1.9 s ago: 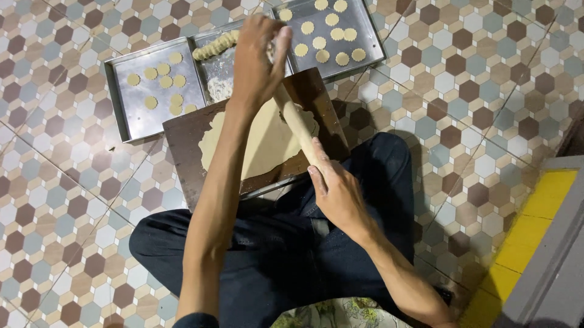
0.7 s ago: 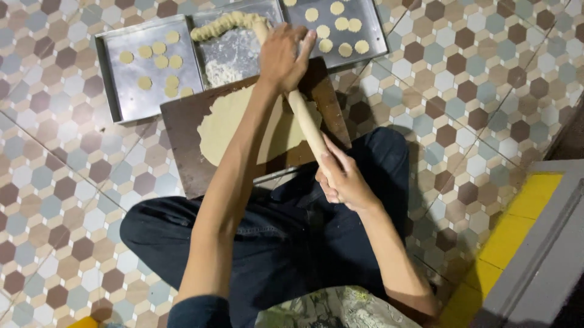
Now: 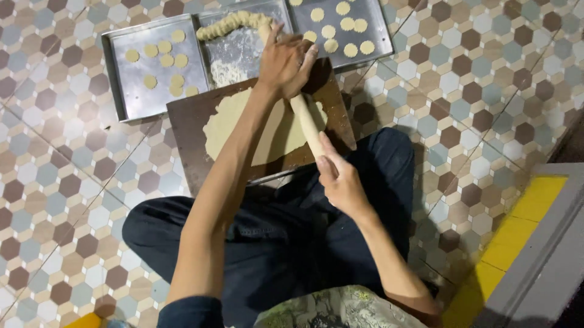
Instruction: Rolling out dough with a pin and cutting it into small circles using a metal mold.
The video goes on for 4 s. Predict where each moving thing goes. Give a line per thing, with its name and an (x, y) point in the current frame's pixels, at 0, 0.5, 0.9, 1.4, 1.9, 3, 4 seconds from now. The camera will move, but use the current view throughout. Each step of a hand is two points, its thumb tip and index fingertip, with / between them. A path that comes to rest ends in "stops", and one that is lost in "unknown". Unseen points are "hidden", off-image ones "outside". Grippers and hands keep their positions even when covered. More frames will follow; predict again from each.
wooden rolling pin: (297, 102) (304, 103) (306, 102) (356, 98) (368, 94) (384, 89) (349, 89)
fluted round metal cutter: hidden (307, 108) (307, 108) (302, 115) (287, 94) (318, 78) (280, 96)
left hand: (316, 48)/(309, 52) (312, 46)/(317, 55) (327, 30)/(325, 27) (299, 119)/(293, 92) (286, 98)/(284, 78) (319, 83)/(317, 75) (279, 107)/(272, 90)
right hand: (320, 162)/(320, 140) (321, 165)/(327, 134) (340, 149)/(326, 155) (379, 137)/(369, 170) (384, 141)/(364, 152) (392, 151)/(386, 123) (365, 159)/(366, 130)

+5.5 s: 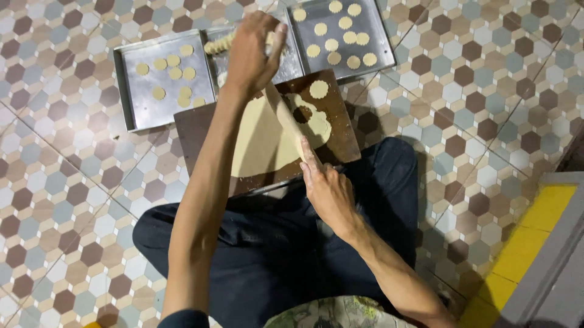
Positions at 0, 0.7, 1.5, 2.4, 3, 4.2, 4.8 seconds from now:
wooden rolling pin: (284, 114) (290, 103) (286, 98) (292, 104) (290, 108) (400, 72) (391, 69)
fluted round metal cutter: hidden (274, 99) hidden hidden hidden (283, 105) (270, 53)
left hand: (283, 26)/(278, 29) (322, 32)/(308, 52) (302, 39)/(296, 41) (315, 48)/(290, 74) (298, 54)/(296, 65) (280, 115)/(279, 93) (267, 56)/(266, 53)
right hand: (304, 168)/(305, 137) (316, 151)/(307, 135) (307, 154)/(308, 131) (322, 150)/(308, 147) (308, 166)/(312, 150) (404, 108)/(392, 134) (398, 103)/(385, 130)

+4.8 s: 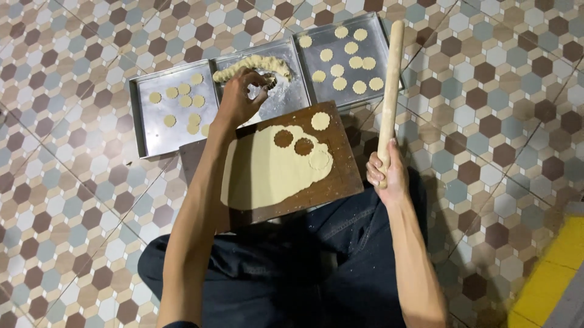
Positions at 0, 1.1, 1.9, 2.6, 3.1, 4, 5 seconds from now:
wooden rolling pin: (391, 100) (451, 91) (438, 129) (449, 128) stops
fluted round metal cutter: (268, 82) (263, 144) stops
scalloped dough circle: (320, 121) (320, 121) (320, 121) (319, 119) (325, 115) (292, 136) (153, 101)
scalloped dough circle: hidden (276, 100) (276, 100) (279, 100) (238, 112) (165, 134) (151, 127)
left hand: (265, 86)/(264, 84) (256, 160)/(257, 149) (269, 101)/(263, 87) (282, 111)/(278, 94) (284, 102)/(284, 99) (163, 139)/(152, 137) (148, 144)/(147, 149)
right hand: (398, 135)/(384, 162) (446, 140)/(455, 145) (430, 151)/(450, 155) (312, 109)/(306, 94) (318, 111)/(317, 109) (257, 155)/(258, 145) (164, 106)/(159, 107)

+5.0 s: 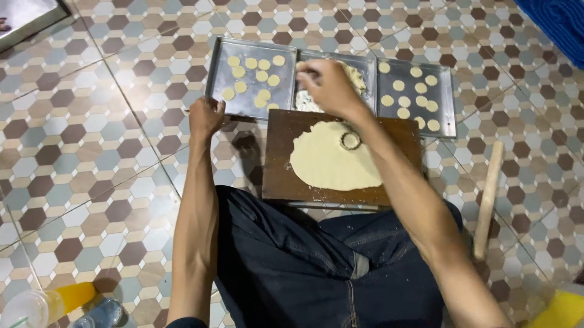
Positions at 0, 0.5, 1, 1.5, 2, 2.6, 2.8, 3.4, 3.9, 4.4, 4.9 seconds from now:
fluted round metal cutter: (350, 140) (350, 140) (355, 137) (354, 136) (354, 138) (352, 140) (355, 139) (377, 163) (378, 163) (378, 160) (377, 156)
scalloped dough circle: hidden hidden (390, 161) (389, 158) (335, 109) (258, 82) stops
left hand: (222, 103)/(216, 108) (329, 140)/(332, 126) (362, 153)/(361, 137) (363, 150)/(358, 137) (363, 147)/(358, 136) (362, 151)/(358, 138) (362, 151)/(358, 132) (376, 172)/(375, 154) (343, 129)/(343, 118) (337, 117)/(331, 108) (345, 102)/(333, 105)
right hand: (300, 76)/(292, 74) (399, 153)/(394, 146) (398, 171)/(396, 154) (402, 160)/(399, 150) (347, 102)/(343, 96) (348, 108)/(342, 101) (425, 121)/(420, 115) (493, 170)/(494, 163) (380, 164)/(380, 145) (382, 168)/(385, 148) (373, 163)/(379, 148)

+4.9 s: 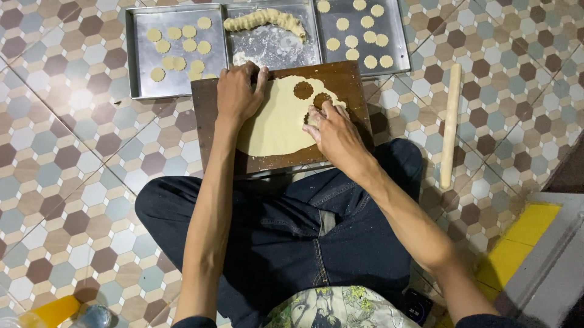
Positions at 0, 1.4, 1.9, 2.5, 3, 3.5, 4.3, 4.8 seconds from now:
fluted round metal cutter: (313, 119) (311, 121) (311, 122) (311, 122) (327, 113) (331, 123) (333, 121) (330, 139)
scalloped dough circle: hidden hidden hidden hidden hidden (323, 121) (264, 109) (166, 77)
left hand: (264, 69)/(256, 75) (265, 73)/(253, 79) (264, 74)/(253, 76) (265, 74)/(255, 78) (261, 75)/(259, 78) (322, 122)/(317, 111) (269, 99)/(271, 96) (146, 88)/(126, 89)
right hand: (307, 128)/(311, 110) (312, 129)/(306, 111) (312, 130)/(310, 113) (309, 127)/(311, 116) (331, 114)/(327, 105) (339, 115)/(325, 112) (341, 117)/(332, 119) (335, 142)/(325, 128)

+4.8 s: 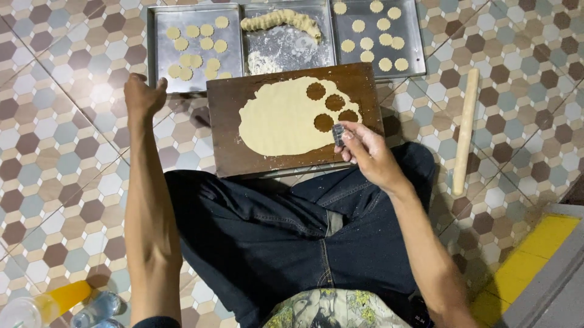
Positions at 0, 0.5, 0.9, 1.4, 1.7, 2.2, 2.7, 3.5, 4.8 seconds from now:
fluted round metal cutter: (339, 136) (346, 118) (346, 123) (305, 105) (306, 104) (304, 105) (303, 104) (305, 105) (317, 94)
left hand: (162, 80)/(143, 81) (227, 59)/(219, 57) (256, 65)/(248, 70) (256, 64)/(247, 68) (257, 64)/(249, 70) (258, 65)/(250, 71) (258, 67)/(251, 70) (259, 67)/(252, 70) (293, 96)/(299, 96)
right hand: (344, 139)/(335, 125) (340, 127)/(351, 103) (343, 134)/(351, 108) (301, 113)/(306, 93) (301, 111)/(307, 93) (300, 112)/(296, 93) (295, 109)/(292, 95) (299, 109)/(297, 96) (324, 92)/(316, 78)

